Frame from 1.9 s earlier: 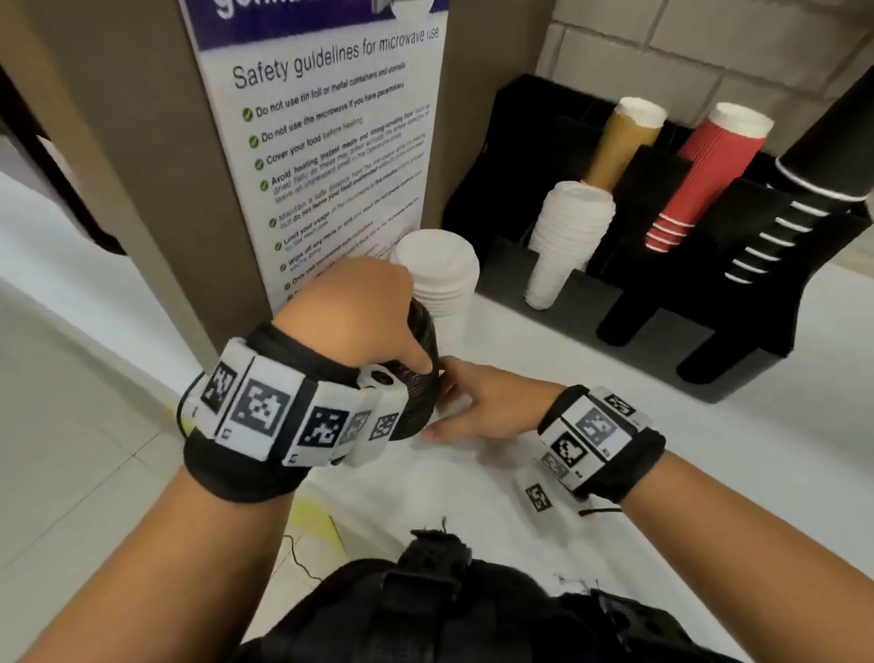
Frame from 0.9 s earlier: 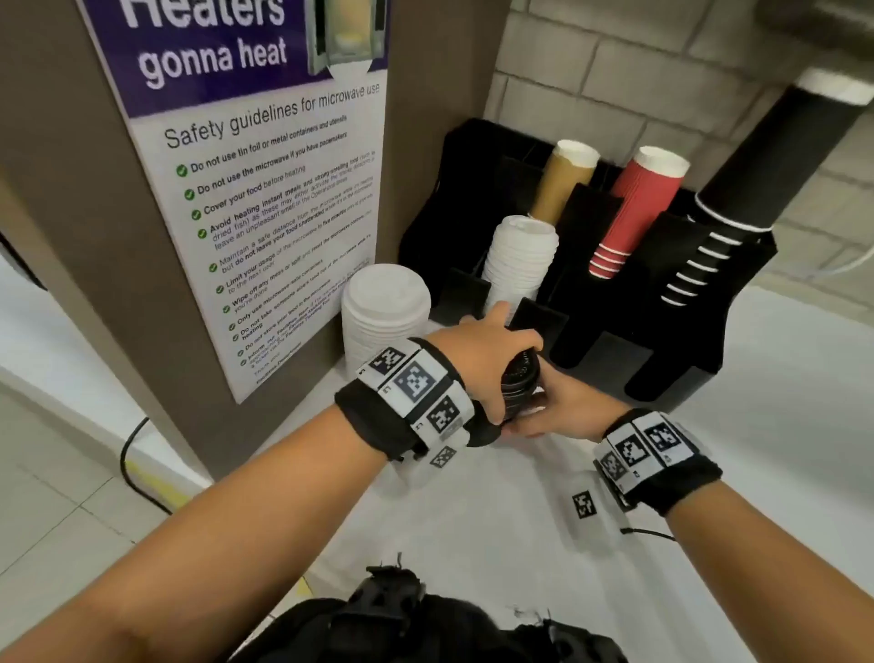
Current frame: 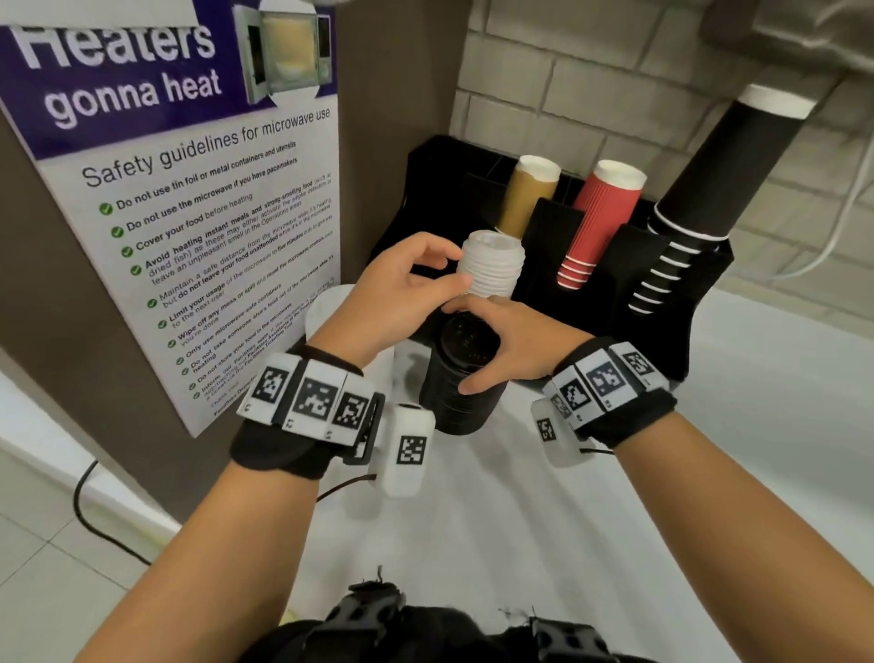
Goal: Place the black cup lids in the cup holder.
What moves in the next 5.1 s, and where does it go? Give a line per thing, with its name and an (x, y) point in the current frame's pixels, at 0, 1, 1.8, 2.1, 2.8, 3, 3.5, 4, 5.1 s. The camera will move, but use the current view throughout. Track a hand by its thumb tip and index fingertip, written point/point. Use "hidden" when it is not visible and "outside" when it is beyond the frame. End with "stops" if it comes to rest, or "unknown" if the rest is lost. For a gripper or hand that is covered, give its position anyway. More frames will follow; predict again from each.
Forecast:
stack of black cup lids: (459, 383) (466, 366) stops
small bunch of black lids: (467, 339) (511, 276) (550, 326) (535, 349) (539, 350) (540, 350) (545, 350) (545, 350) hidden
small bunch of black lids: hidden hidden hidden hidden (473, 323) (471, 324) (518, 246) (531, 238) (538, 332)
left hand: (467, 274)/(469, 253) (527, 339)/(504, 222) (480, 278)/(479, 245) (480, 280)/(480, 252) (462, 268)/(464, 242) (464, 269)/(464, 244) (510, 330)/(481, 231) (510, 332)/(493, 232) (476, 284)/(471, 249)
right hand: (459, 385)/(443, 306) (505, 303)/(500, 230) (544, 355)/(557, 292) (534, 373)/(537, 326) (450, 393)/(462, 322) (450, 393)/(457, 323) (493, 297)/(513, 236) (503, 310)/(503, 240) (535, 374)/(533, 314)

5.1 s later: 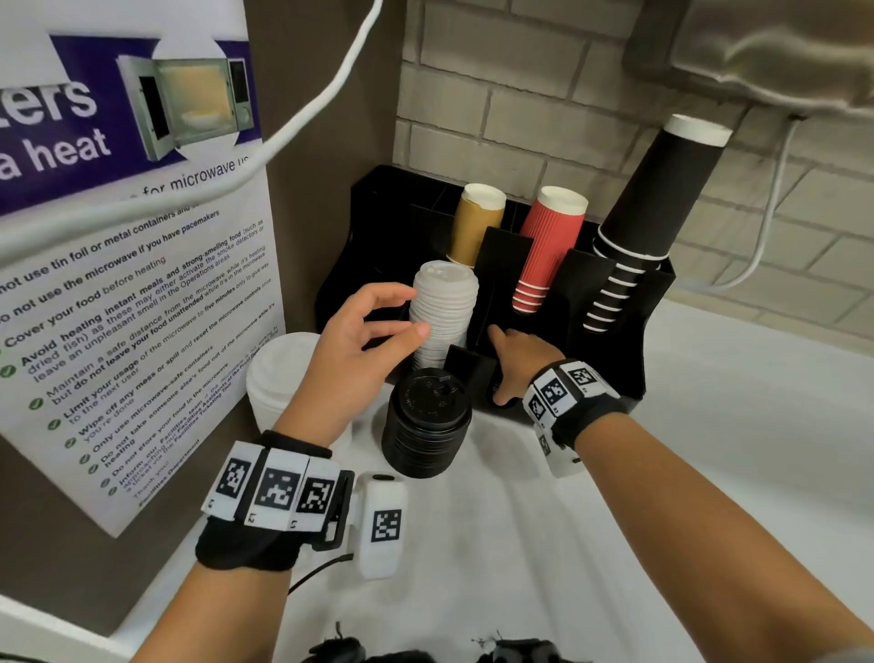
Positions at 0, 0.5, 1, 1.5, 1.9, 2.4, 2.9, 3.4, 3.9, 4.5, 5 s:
small bunch of black lids: hidden hidden (420, 394) (431, 370) (466, 314) (461, 317) (526, 322) (498, 361) (498, 371) (505, 366) (505, 366)
small bunch of black lids: hidden hidden hidden hidden hidden hidden hidden hidden hidden (417, 405) (478, 344)
left hand: (429, 328)/(421, 292) (418, 323)/(415, 289) (416, 323)/(413, 289) (411, 318)/(406, 284) (472, 370)/(439, 274) (474, 378)/(445, 274) (414, 306)/(402, 266) (417, 315)/(411, 278) (418, 319)/(414, 282) (417, 318)/(415, 283) (481, 402)/(458, 290)
right hand: (499, 404)/(492, 341) (505, 393)/(492, 349) (411, 449)/(414, 364) (424, 412)/(428, 336) (453, 342)/(452, 277) (457, 354)/(457, 282) (512, 355)/(531, 296) (506, 397)/(491, 337) (494, 398)/(489, 338) (403, 451)/(413, 366) (466, 360)/(480, 304)

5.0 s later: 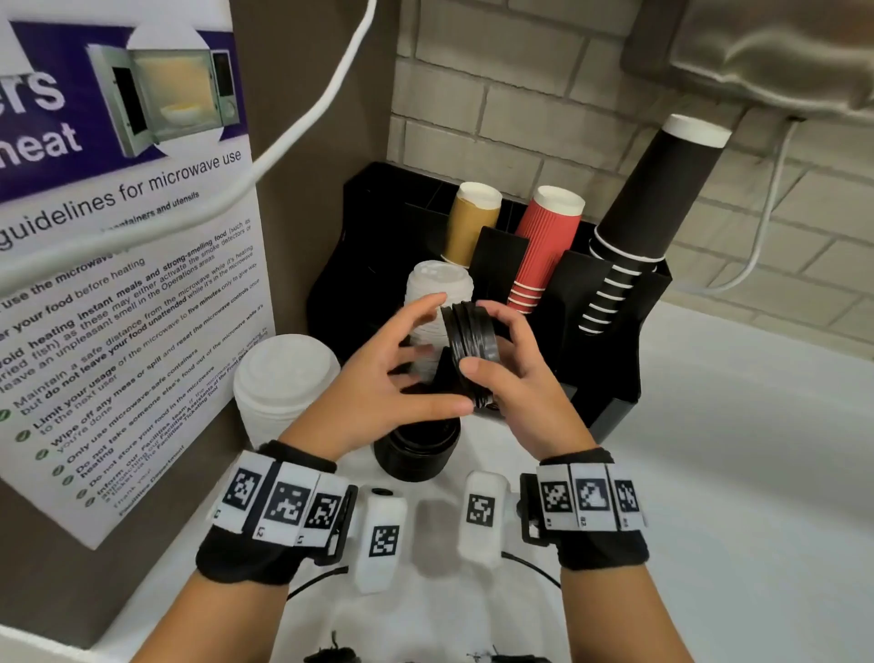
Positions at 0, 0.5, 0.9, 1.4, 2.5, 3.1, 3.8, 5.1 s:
small bunch of black lids: (471, 350) (464, 347) (486, 323) (504, 339) (504, 353) hidden hidden hidden
small bunch of black lids: hidden hidden hidden hidden (407, 418) (454, 362) (465, 358) (507, 340)
left hand: (474, 408)/(451, 293) (474, 405)/(457, 294) (468, 387)/(436, 273) (431, 325)/(419, 283) (414, 330)/(412, 296) (446, 373)/(426, 296) (477, 424)/(466, 307) (431, 337)/(425, 300)
right hand: (459, 365)/(474, 307) (456, 382)/(466, 305) (468, 343)/(491, 282) (497, 375)/(498, 316) (393, 471)/(410, 396) (431, 387)/(461, 323) (452, 390)/(462, 321) (497, 376)/(492, 317)

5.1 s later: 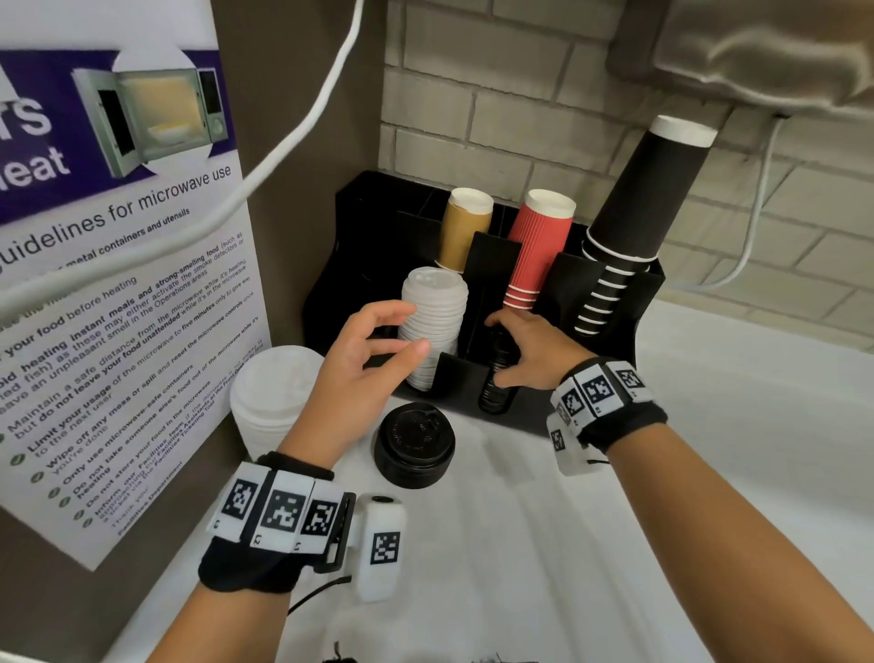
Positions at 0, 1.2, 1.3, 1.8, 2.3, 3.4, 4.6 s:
small bunch of black lids: hidden (405, 434) (405, 432) (443, 355) (444, 355) (504, 340) (510, 338)
left hand: (426, 345)/(419, 308) (415, 341)/(409, 305) (414, 338)/(408, 303) (454, 399)/(434, 303) (462, 420)/(439, 298) (413, 337)/(410, 301) (413, 340)/(411, 308)
right hand: (494, 380)/(488, 321) (401, 484)/(392, 398) (401, 481)/(394, 401) (431, 388)/(442, 308) (440, 396)/(441, 310) (501, 383)/(490, 322) (405, 490)/(392, 407)

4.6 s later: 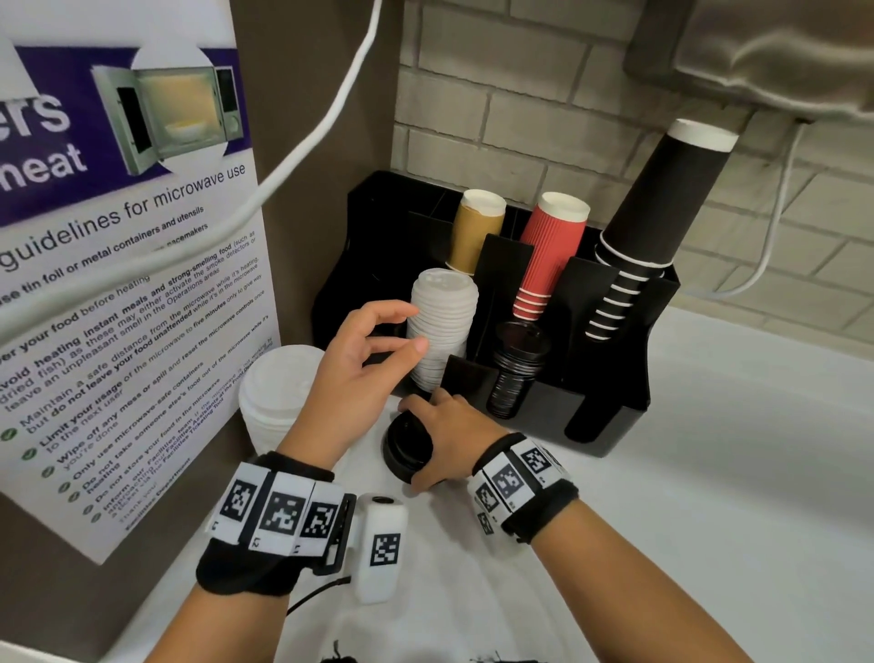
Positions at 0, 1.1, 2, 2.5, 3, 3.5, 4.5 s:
stack of black cup lids: (407, 450) (407, 450) (407, 450) (407, 450) (407, 450) (407, 450) (473, 370)
small bunch of black lids: (410, 435) (465, 357) (517, 347) (516, 338) (520, 338) (526, 334) hidden
left hand: (424, 342)/(422, 310) (479, 430)/(459, 304) (425, 340)/(428, 310) (420, 339)/(423, 310) (418, 340)/(421, 309) (419, 338)/(420, 307) (487, 438)/(473, 303)
right hand: (411, 492)/(400, 408) (445, 401)/(459, 313) (510, 380)/(511, 328) (519, 387)/(514, 337) (522, 371)/(517, 336) (450, 408)/(453, 382) (466, 389)/(465, 322)

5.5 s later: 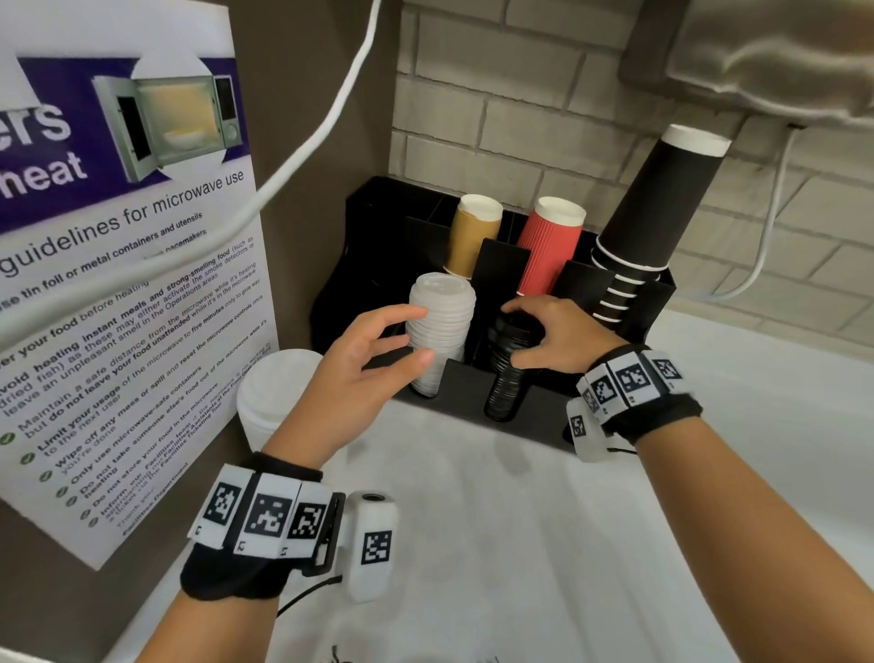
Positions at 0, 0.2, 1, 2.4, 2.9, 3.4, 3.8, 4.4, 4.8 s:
stack of large white lids: (276, 396) (276, 396) (324, 407) (467, 438) (481, 449) stops
small bunch of white lids: hidden hidden hidden (468, 395) (497, 353) (497, 362) (508, 366) (589, 361) (573, 390)
left hand: (426, 354)/(427, 305) (422, 353)/(423, 306) (350, 393)/(338, 324) (424, 344)/(416, 313) (485, 406)/(455, 303) (509, 417)/(489, 299) (520, 431)/(496, 303) (444, 344)/(437, 307) (442, 349)/(440, 314)
right hand: (512, 358)/(503, 306) (512, 381)/(510, 313) (337, 457)/(349, 369) (445, 439)/(470, 355) (471, 386)/(510, 314) (500, 371)/(504, 303) (485, 404)/(513, 320) (584, 403)/(586, 331) (571, 426)/(578, 372)

